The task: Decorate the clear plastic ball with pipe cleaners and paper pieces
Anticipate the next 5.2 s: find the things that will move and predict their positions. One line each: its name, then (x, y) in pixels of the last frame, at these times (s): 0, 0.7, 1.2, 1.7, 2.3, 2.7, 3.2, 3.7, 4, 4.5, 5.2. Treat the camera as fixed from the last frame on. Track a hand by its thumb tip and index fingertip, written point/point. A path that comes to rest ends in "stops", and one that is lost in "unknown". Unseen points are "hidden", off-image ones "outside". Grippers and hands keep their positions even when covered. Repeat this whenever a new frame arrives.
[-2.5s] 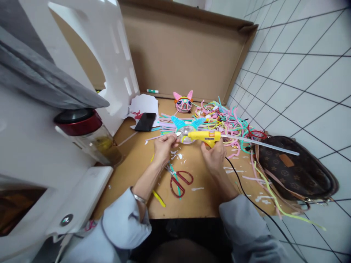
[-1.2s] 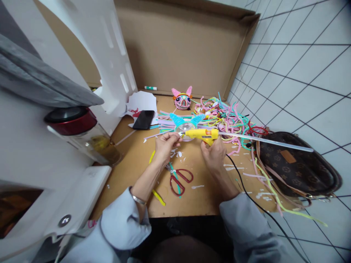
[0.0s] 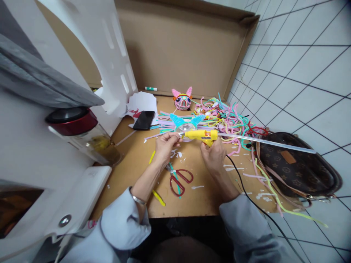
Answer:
yellow hot glue gun: (202, 135) (201, 136) (202, 135) (204, 135) (218, 158) (216, 161) (220, 161) stops
small white paper piece: (180, 135) (180, 135) (180, 135) (180, 134) (177, 130) (176, 130) (178, 132) (180, 134) (188, 126) (182, 130) (183, 128)
left hand: (180, 135)/(179, 136) (181, 136)/(179, 137) (181, 136)/(179, 137) (180, 136)/(179, 137) (177, 132)/(174, 132) (178, 132)/(175, 134) (178, 133)/(176, 135) (180, 136)/(178, 139) (168, 130)/(167, 130) (177, 136)/(171, 120) (184, 131)/(175, 122)
right hand: (205, 142)/(210, 136) (204, 143)/(209, 137) (205, 143)/(209, 137) (205, 142)/(210, 137) (219, 164)/(223, 160) (213, 152)/(214, 150) (187, 132)/(184, 130) (184, 135)/(182, 137) (191, 127)/(188, 129) (187, 128)/(186, 131) (186, 129)/(185, 132)

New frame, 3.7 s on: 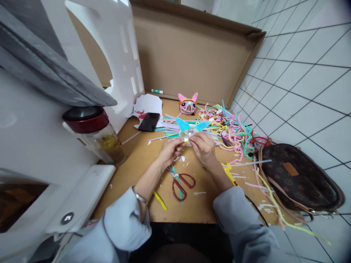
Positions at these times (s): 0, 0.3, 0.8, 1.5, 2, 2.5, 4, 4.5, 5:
small white paper piece: (186, 139) (194, 132) (187, 134) (188, 133) hidden hidden hidden hidden hidden
left hand: (186, 141)/(184, 143) (173, 134)/(173, 134) (182, 140)/(176, 124) (189, 135)/(180, 126) (187, 136)/(180, 127) (186, 137)/(181, 129) (189, 138)/(183, 132) unknown
right hand: (190, 140)/(187, 142) (197, 133)/(194, 134) (192, 133)/(191, 136) (191, 134)/(190, 136) (210, 132)/(211, 128) (200, 136)/(203, 132) (194, 138)/(202, 133) (194, 141)/(201, 133) (195, 140)/(201, 134)

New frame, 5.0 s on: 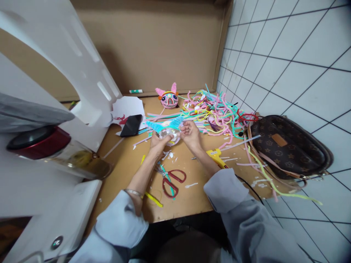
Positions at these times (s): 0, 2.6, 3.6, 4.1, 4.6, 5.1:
left hand: (173, 135)/(163, 130) (168, 137)/(164, 124) (160, 137)/(154, 128) (158, 135)/(151, 129) (156, 132)/(149, 130) (158, 134)/(153, 131)
right hand: (179, 133)/(184, 125) (187, 131)/(189, 124) (230, 172)/(227, 164) (231, 170)/(229, 160) (245, 151)/(245, 157) (205, 100)/(205, 101)

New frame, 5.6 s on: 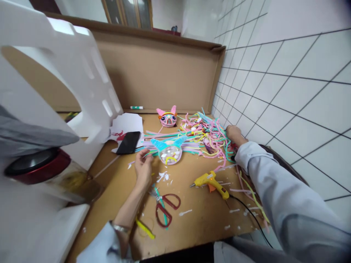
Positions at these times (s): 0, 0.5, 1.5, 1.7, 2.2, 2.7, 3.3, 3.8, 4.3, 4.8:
black pipe cleaner: hidden (243, 100) (153, 150) (153, 153) (157, 163) (169, 156) (169, 156) (170, 155) (169, 155) (167, 154)
left hand: (152, 155)/(147, 152) (155, 157)/(152, 152) (150, 154)/(160, 154) (155, 157)/(164, 161) (167, 167)/(164, 174) (163, 164)/(169, 163) (164, 162)/(165, 162) (166, 163)/(168, 159) (163, 162)/(165, 165) (160, 160)/(157, 164)
right hand: (223, 127)/(227, 125) (245, 100)/(234, 99) (161, 161)/(161, 165) (152, 168)/(155, 173) (162, 164)/(161, 156) (176, 151)/(176, 152) stops

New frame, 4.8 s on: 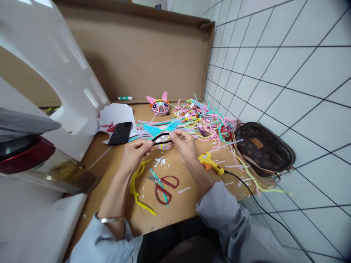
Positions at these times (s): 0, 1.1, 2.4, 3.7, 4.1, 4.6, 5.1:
black pipe cleaner: (161, 136) (157, 137) (157, 138) (162, 140) (165, 139) (157, 140) (158, 144)
left hand: (155, 142)/(152, 148) (151, 141)/(149, 149) (150, 144)/(149, 148) (154, 149)/(156, 147) (160, 151)/(157, 151) (151, 141)/(151, 143) (159, 147)/(156, 145)
right hand: (168, 132)/(171, 135) (164, 139)/(161, 137) (164, 140)/(160, 135) (164, 139)/(162, 141) (164, 139)/(161, 141) (160, 143)/(161, 147) (159, 142)/(158, 147)

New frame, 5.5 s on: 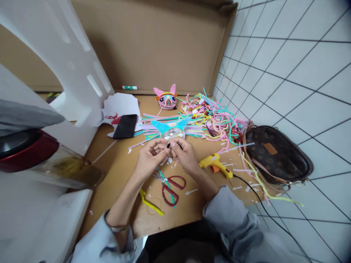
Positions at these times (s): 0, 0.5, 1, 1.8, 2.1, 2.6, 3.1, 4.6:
black pipe cleaner: (169, 145) (168, 146) (171, 148) (169, 151) (168, 145) (165, 147) (164, 144) (177, 146)
left hand: (172, 150)/(167, 143) (164, 143)/(158, 142) (167, 145)/(163, 143) (169, 146)/(166, 150) (165, 150)/(166, 152) (163, 152)/(158, 159) (161, 148)/(163, 152) (174, 160)/(174, 166)
right hand: (169, 139)/(171, 147) (166, 144)/(166, 147) (167, 142)/(168, 147) (168, 141)/(172, 146) (168, 142)/(171, 148) (165, 146)/(168, 152) (167, 146)/(168, 149) (183, 126)/(191, 138)

